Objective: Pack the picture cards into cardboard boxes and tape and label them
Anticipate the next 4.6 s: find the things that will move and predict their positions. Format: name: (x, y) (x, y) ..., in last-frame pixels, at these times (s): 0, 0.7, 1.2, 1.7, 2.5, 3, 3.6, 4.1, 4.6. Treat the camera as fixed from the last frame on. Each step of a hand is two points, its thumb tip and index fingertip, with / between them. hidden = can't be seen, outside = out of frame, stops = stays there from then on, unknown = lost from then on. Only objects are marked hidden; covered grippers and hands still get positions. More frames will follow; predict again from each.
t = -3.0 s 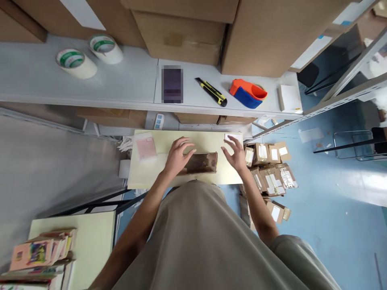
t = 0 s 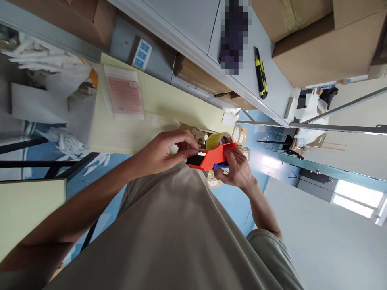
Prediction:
orange and blue tape dispenser: (213, 155) (213, 163) (221, 155) (211, 147) (206, 153) (209, 154) (220, 145) (218, 144) (224, 146)
small brown cardboard box: (197, 137) (197, 137) (197, 137) (198, 136) (202, 138) (206, 140) (208, 141) (204, 140) (203, 141)
left hand: (203, 154)/(195, 152) (185, 143)/(183, 147) (182, 134)/(178, 138) (186, 131)/(184, 135) (203, 153)/(205, 129) (198, 145)/(204, 130) (201, 148)/(201, 132) (193, 140)/(187, 138) (189, 139)/(186, 139)
right hand: (211, 167)/(214, 157) (214, 169)/(224, 166) (218, 157)/(231, 159) (207, 149)/(223, 151) (205, 156)/(216, 154) (208, 157)/(221, 157) (217, 147)/(224, 145) (216, 145)/(218, 140) (224, 148)/(224, 144)

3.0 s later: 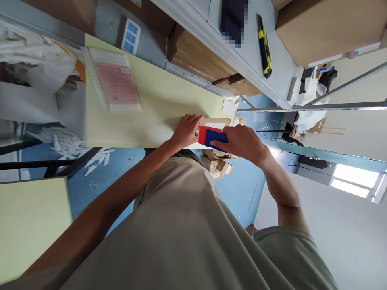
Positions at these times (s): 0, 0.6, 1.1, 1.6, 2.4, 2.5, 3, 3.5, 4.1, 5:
orange and blue tape dispenser: (214, 138) (223, 131) (219, 130) (225, 133) (236, 134) (235, 134) (235, 133) (282, 101) (283, 71) (284, 73)
small brown cardboard box: (207, 127) (213, 129) (211, 128) (209, 129) (206, 131) (206, 131) (205, 130) (230, 133) (230, 133) (218, 131)
left hand: (200, 132)/(205, 116) (203, 136)/(203, 119) (194, 129)/(188, 126) (190, 127)/(186, 128) (189, 128)/(186, 129) (189, 129)/(185, 129) (190, 128)/(184, 127) (274, 113)/(278, 105) (256, 116)/(260, 104) (202, 130)/(193, 128)
right hand: (213, 141)/(226, 141) (220, 133)/(227, 131) (219, 132)/(220, 127) (227, 134)/(226, 131) (237, 135)/(237, 133) (236, 135)/(236, 133) (233, 136)/(234, 136) (277, 108)/(277, 103) (280, 84)/(286, 71) (224, 131)/(223, 128)

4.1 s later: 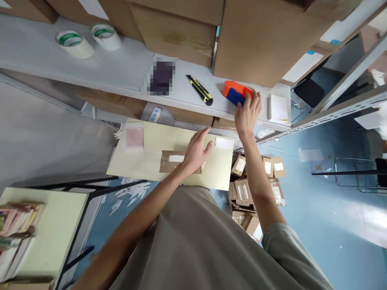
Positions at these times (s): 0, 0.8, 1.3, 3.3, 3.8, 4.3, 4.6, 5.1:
small brown cardboard box: (179, 162) (183, 162) (179, 157) (166, 146) (174, 145) (178, 146) (180, 145) (182, 137)
left hand: (210, 141)/(212, 128) (169, 162)/(162, 160) (159, 147)/(160, 148) (155, 152)/(155, 152) (170, 155)/(172, 154) (161, 154)/(164, 154) (162, 149)/(163, 151) (157, 145)/(161, 145)
right hand: (241, 105)/(244, 92) (198, 163)/(203, 161) (200, 159)/(204, 161) (195, 177)/(195, 170) (248, 165)/(251, 165) (194, 157)/(196, 155) (191, 152)/(194, 149) (189, 149)/(197, 142)

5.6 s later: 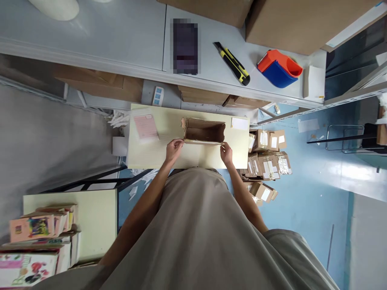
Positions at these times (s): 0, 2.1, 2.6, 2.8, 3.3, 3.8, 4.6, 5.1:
small brown cardboard box: (204, 131) (219, 135) (219, 135) (219, 135) (212, 136) (204, 136) stops
pink picture card pack in white sleeve: (145, 126) (142, 122) (145, 117) (171, 120) (210, 125) (217, 128) (209, 138) (202, 136)
right hand: (222, 146)/(218, 143) (148, 129)/(152, 129) (155, 128)/(167, 131) (180, 133)/(189, 137) (217, 140)/(219, 142) (218, 140)/(217, 132) (219, 142)/(220, 133) (220, 142)/(221, 134)

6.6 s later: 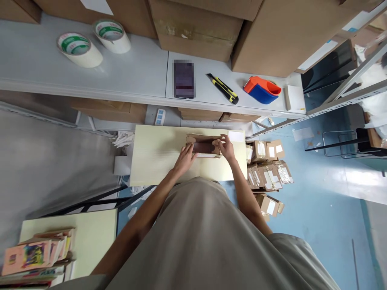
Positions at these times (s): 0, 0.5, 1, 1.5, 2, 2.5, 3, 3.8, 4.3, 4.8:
orange and blue tape dispenser: (262, 89) (262, 89) (262, 89) (262, 89) (262, 89) (259, 87) (255, 101) (206, 142) (190, 146) (179, 148)
small brown cardboard box: (203, 146) (202, 150) (201, 149) (201, 157) stops
left hand: (197, 152)/(195, 144) (192, 148)/(187, 143) (189, 146)/(189, 142) (189, 152)/(189, 150) (201, 143)/(202, 141) (271, 107)/(263, 110) (248, 129)/(244, 127) (186, 150)/(189, 147) (163, 150)/(171, 152) (156, 147)/(161, 149)
right hand: (217, 139)/(219, 134) (218, 151)/(217, 147) (218, 148)/(216, 148) (218, 155)/(217, 155) (227, 145)/(225, 141) (257, 90)/(261, 83) (255, 113)/(254, 108) (204, 150)/(208, 145) (182, 154)/(193, 148) (174, 155)/(188, 151)

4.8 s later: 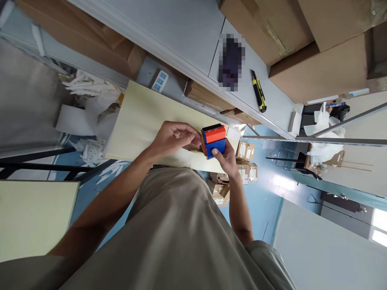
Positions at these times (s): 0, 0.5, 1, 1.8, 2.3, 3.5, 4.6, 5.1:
orange and blue tape dispenser: (213, 141) (213, 140) (210, 140) (206, 143) (202, 148) (213, 148) (209, 148) (222, 151)
small brown cardboard box: (194, 145) (194, 145) (194, 145) (194, 145) (194, 145) (194, 145) (205, 144) (207, 146)
left hand: (200, 136)/(199, 138) (200, 133)/(196, 135) (194, 130)/(193, 132) (186, 125)/(190, 126) (188, 124)/(194, 132) (186, 136)/(183, 139) (197, 149)/(203, 131) (197, 145)/(200, 131)
right hand: (211, 149)/(214, 145) (210, 148)/(213, 143) (207, 148)/(211, 144) (201, 150)/(206, 144) (197, 156)/(206, 151) (208, 148)/(223, 151) (204, 150)/(217, 151) (218, 151)/(228, 153)

